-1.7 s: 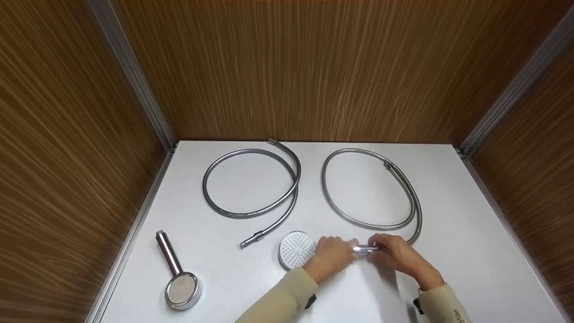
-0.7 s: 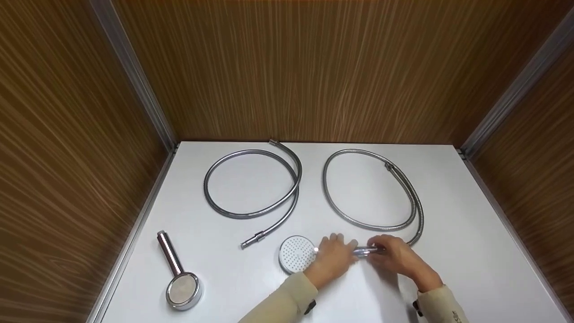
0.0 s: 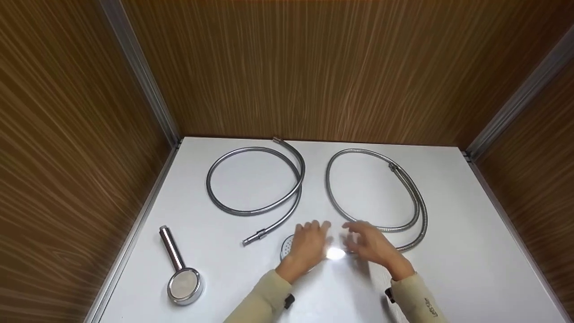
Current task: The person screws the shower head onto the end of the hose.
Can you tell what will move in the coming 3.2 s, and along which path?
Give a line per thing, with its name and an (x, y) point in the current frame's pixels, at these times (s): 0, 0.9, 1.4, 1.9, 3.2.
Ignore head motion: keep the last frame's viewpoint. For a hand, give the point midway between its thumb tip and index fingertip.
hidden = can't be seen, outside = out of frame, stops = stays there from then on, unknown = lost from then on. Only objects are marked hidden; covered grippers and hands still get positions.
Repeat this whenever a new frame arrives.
left hand: (335, 230) (278, 213) (244, 215) (207, 221) (184, 236)
right hand: (349, 232) (310, 224) (297, 227) (280, 230) (257, 238)

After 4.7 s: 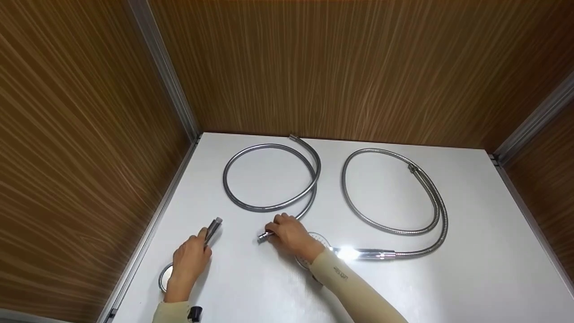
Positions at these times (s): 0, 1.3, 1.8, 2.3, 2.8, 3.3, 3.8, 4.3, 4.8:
chrome shower head with metal face: (190, 257) (205, 253) (204, 252) (208, 252) (210, 253) stops
left hand: (212, 236) (240, 236) (240, 236) (244, 237) (246, 238) stops

